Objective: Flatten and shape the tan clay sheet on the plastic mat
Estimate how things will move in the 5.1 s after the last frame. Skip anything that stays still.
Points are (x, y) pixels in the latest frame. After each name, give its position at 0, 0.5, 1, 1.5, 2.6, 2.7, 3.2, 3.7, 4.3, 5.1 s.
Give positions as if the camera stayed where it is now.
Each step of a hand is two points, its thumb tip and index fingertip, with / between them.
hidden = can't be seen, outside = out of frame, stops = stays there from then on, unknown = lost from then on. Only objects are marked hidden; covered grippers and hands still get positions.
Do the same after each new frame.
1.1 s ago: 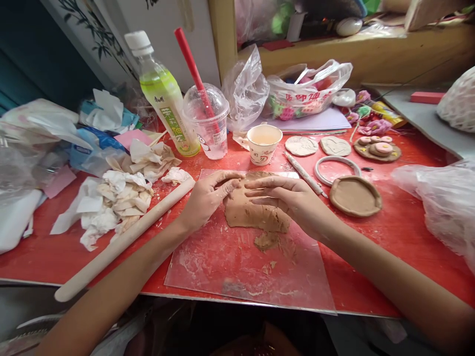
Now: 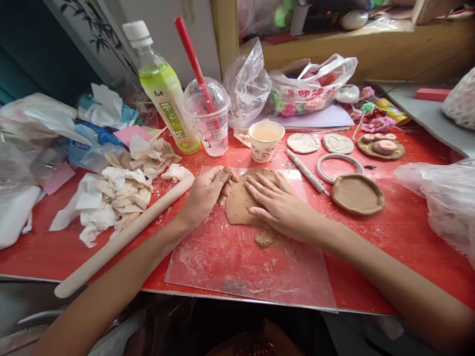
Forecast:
small tan clay lump: (226, 184) (223, 179) (219, 169) (216, 163) (214, 160) (214, 160) (214, 159) (208, 163) (200, 167) (183, 183)
left hand: (232, 167)/(239, 180) (229, 165)/(236, 176) (222, 161)/(229, 166) (221, 164)/(224, 157) (218, 162)/(224, 159) stops
right hand: (250, 207)/(245, 183) (256, 210)/(247, 181) (262, 207)/(248, 184) (252, 211)/(240, 191) (248, 197)/(240, 182) (247, 197)/(240, 181) (242, 204)/(232, 186) (250, 204)/(236, 193) (273, 181)/(258, 169) (300, 165)/(284, 150)

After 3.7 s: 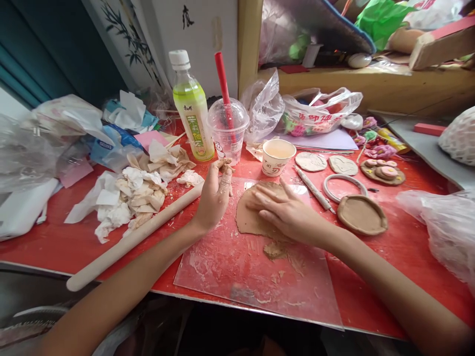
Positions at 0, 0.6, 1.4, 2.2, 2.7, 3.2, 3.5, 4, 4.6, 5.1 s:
small tan clay lump: (225, 172) (217, 175) (200, 189) (197, 202) hidden hidden hidden hidden hidden hidden
flat tan clay scrap: (275, 250) (275, 250) (275, 250) (275, 250) (275, 250) (275, 250) (278, 248) (281, 247) (283, 242) (282, 239)
right hand: (261, 215)/(247, 203) (286, 195)/(271, 182) (312, 183)/(296, 167) (306, 181)/(294, 168) (301, 185)/(291, 169) (303, 185)/(290, 170) (304, 183)/(293, 169) (307, 181)/(292, 167) stops

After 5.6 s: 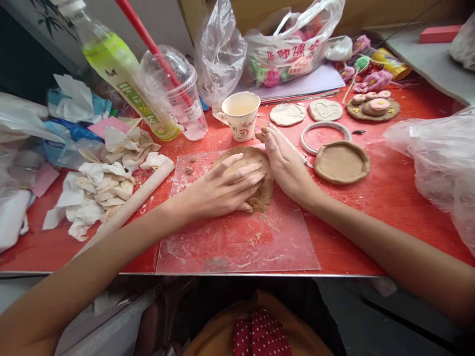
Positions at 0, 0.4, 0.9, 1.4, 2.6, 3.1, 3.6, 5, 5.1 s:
flat tan clay scrap: (258, 204) (259, 203) (256, 201) (261, 200) hidden (260, 200) (256, 194) hidden hidden
left hand: (248, 208)/(264, 187) (250, 206)/(267, 190) (255, 209)/(269, 176) (257, 207)/(271, 186) (264, 202)/(277, 182) (255, 192)/(259, 168) (266, 202)/(241, 196) (218, 161)/(214, 180) (216, 159)/(213, 180)
right hand: (267, 135)/(254, 128) (265, 136)/(256, 127) (274, 133)/(256, 132) (271, 132)/(256, 129) (272, 133)/(262, 126) (273, 129)/(259, 126) (274, 129)/(261, 125) (275, 133)/(265, 110) (275, 132)/(265, 111)

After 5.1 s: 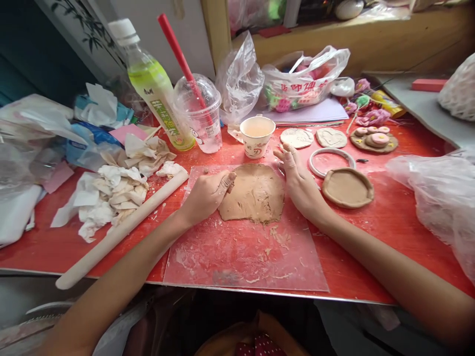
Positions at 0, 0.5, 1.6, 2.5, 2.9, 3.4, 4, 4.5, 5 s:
small tan clay lump: (230, 183) (225, 184) (220, 173) (218, 175) (217, 172) (218, 162) (217, 174) (216, 169) (216, 175)
left hand: (234, 174)/(227, 193) (236, 188)/(229, 190) (233, 174)/(231, 160) (224, 163)/(225, 178) (229, 166)/(228, 168) (231, 169)/(232, 157) (222, 171)/(222, 181) (232, 177)/(230, 161) (223, 171)/(232, 172)

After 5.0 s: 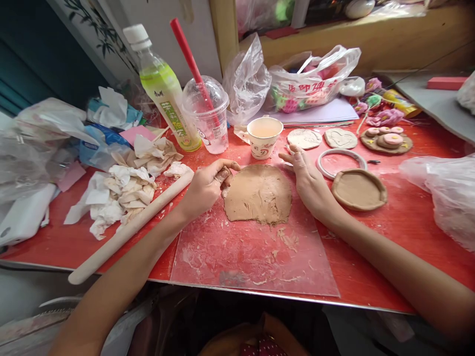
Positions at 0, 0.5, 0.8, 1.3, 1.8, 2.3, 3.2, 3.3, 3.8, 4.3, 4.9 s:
small tan clay lump: (223, 175) (228, 170) (225, 173) (220, 166) (219, 167) (220, 167) (214, 185) (214, 187) (222, 176) (223, 173) (226, 167)
left hand: (230, 171)/(239, 172) (237, 177)/(242, 155) (234, 168)/(238, 175) (237, 173)/(228, 170) (226, 161)/(224, 175) (224, 162)/(231, 164) (226, 176)/(217, 188) (227, 179)/(215, 193) (227, 176)/(220, 187) (232, 173)/(228, 185) (231, 170)/(231, 184)

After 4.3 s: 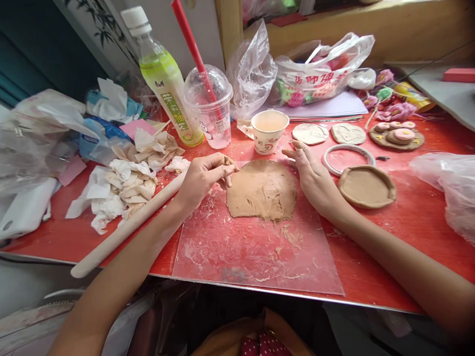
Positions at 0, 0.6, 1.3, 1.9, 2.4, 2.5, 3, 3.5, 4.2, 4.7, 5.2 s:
left hand: (236, 168)/(231, 181) (235, 165)/(234, 180) (235, 158)/(242, 156) (228, 151)/(226, 171) (231, 163)/(240, 162) (232, 162)/(240, 161) (238, 163)/(245, 159) (239, 162)/(245, 157) (234, 158)/(237, 159) (239, 165)/(245, 163) (234, 160)/(232, 179)
right hand: (299, 150)/(288, 139) (298, 151)/(288, 140) (297, 151)/(286, 141) (298, 151)/(286, 142) (297, 152)/(286, 143) (298, 152)/(286, 142) (294, 153)/(286, 142) (334, 130)/(318, 120) (259, 202)/(250, 175) (262, 199)/(250, 172) (262, 197)/(252, 169)

